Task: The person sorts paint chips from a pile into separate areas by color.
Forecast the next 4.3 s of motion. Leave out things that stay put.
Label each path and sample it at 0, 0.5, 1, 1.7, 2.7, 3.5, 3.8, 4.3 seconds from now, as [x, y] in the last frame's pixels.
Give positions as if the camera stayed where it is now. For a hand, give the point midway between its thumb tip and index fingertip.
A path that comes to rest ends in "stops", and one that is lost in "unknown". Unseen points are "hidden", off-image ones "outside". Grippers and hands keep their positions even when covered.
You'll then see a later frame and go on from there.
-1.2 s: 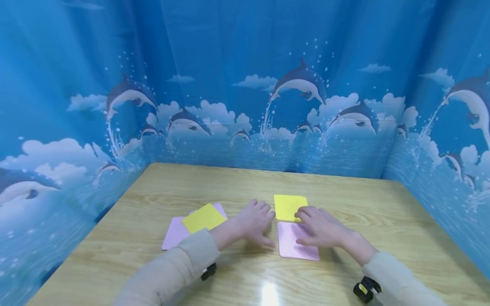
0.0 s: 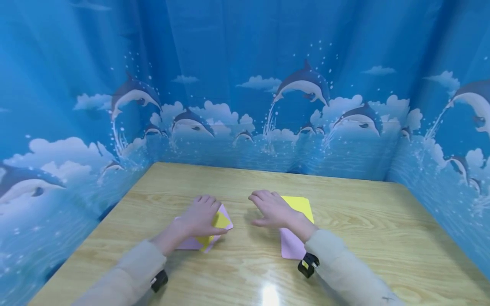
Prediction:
pink paint chip: [224, 212] [224, 212] hidden hidden hidden hidden hidden [222, 240]
left hand: [222, 218] [207, 220] [207, 223] [209, 227] [211, 228] [209, 228] [209, 227] [216, 223]
right hand: [249, 211] [231, 213] [218, 218] [212, 225] [214, 227] [214, 228] [215, 227] [224, 223]

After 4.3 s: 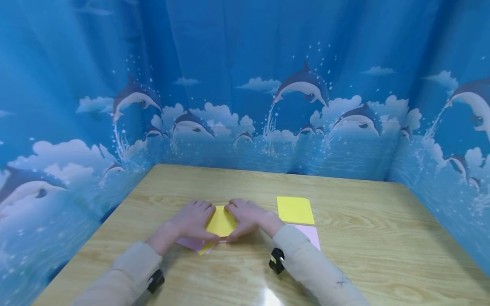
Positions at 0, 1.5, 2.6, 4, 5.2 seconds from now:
yellow paint chip: [220, 221] [259, 211] [284, 205] [295, 206] [294, 210]
pink paint chip: [223, 240] [218, 221] stops
left hand: [217, 223] [250, 213] [273, 206] [287, 210] [282, 206]
right hand: [225, 224] [264, 215] [288, 208] [298, 210] [297, 204]

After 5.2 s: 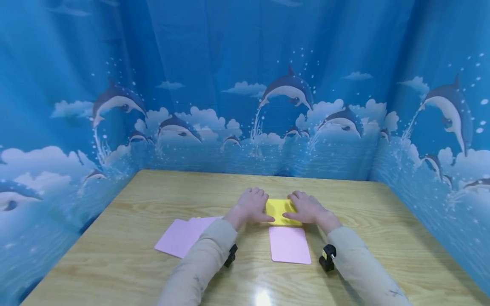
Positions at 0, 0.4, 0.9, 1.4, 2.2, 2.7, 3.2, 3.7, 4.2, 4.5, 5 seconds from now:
left hand: [270, 209] [255, 205] [237, 203] [220, 205] [200, 217] [199, 225] [199, 233] stops
right hand: [285, 206] [278, 203] [263, 204] [248, 207] [221, 219] [214, 229] [213, 233] stops

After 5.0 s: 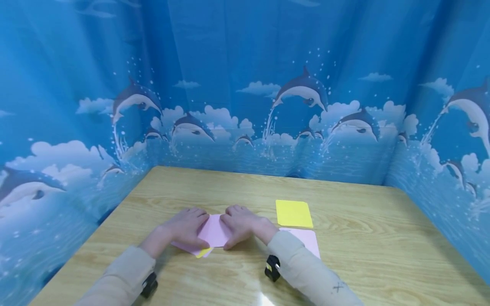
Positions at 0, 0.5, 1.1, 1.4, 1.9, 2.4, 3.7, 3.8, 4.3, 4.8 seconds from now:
pink paint chip: [215, 230] [219, 225] [235, 223] [246, 224] [263, 228] [278, 233] [298, 245] stops
left hand: [208, 230] [212, 227] [228, 226] [238, 227] [252, 234] [266, 239] [287, 251] stops
right hand: [222, 234] [226, 229] [241, 227] [253, 229] [270, 234] [285, 239] [305, 251] stops

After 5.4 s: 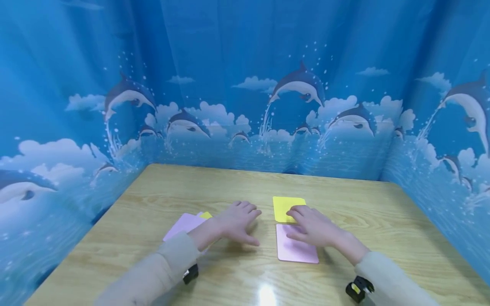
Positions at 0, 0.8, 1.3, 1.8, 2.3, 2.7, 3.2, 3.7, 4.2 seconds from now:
pink paint chip: [185, 227] [185, 227] [185, 227] [190, 234] [190, 234] [192, 234] stops
left hand: [260, 228] [221, 221] [197, 228] [189, 235] [192, 233] stops
right hand: [286, 225] [248, 219] [226, 222] [204, 235] [198, 239] [200, 240] [201, 240] [201, 238] [202, 236]

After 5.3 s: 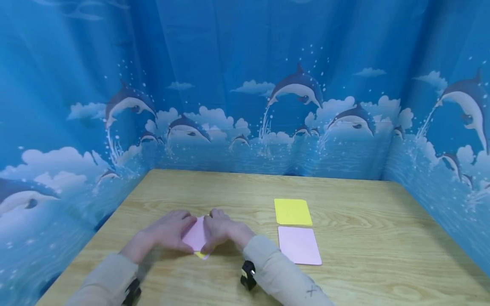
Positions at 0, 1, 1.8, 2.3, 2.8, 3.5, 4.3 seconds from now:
pink paint chip: [195, 235] [218, 224] [245, 222] [267, 227] [284, 236] [295, 245] [295, 246]
left hand: [195, 235] [215, 227] [236, 228] [257, 232] [274, 241] [285, 251] [286, 252]
right hand: [203, 238] [223, 228] [252, 226] [275, 230] [291, 239] [302, 249] [302, 249]

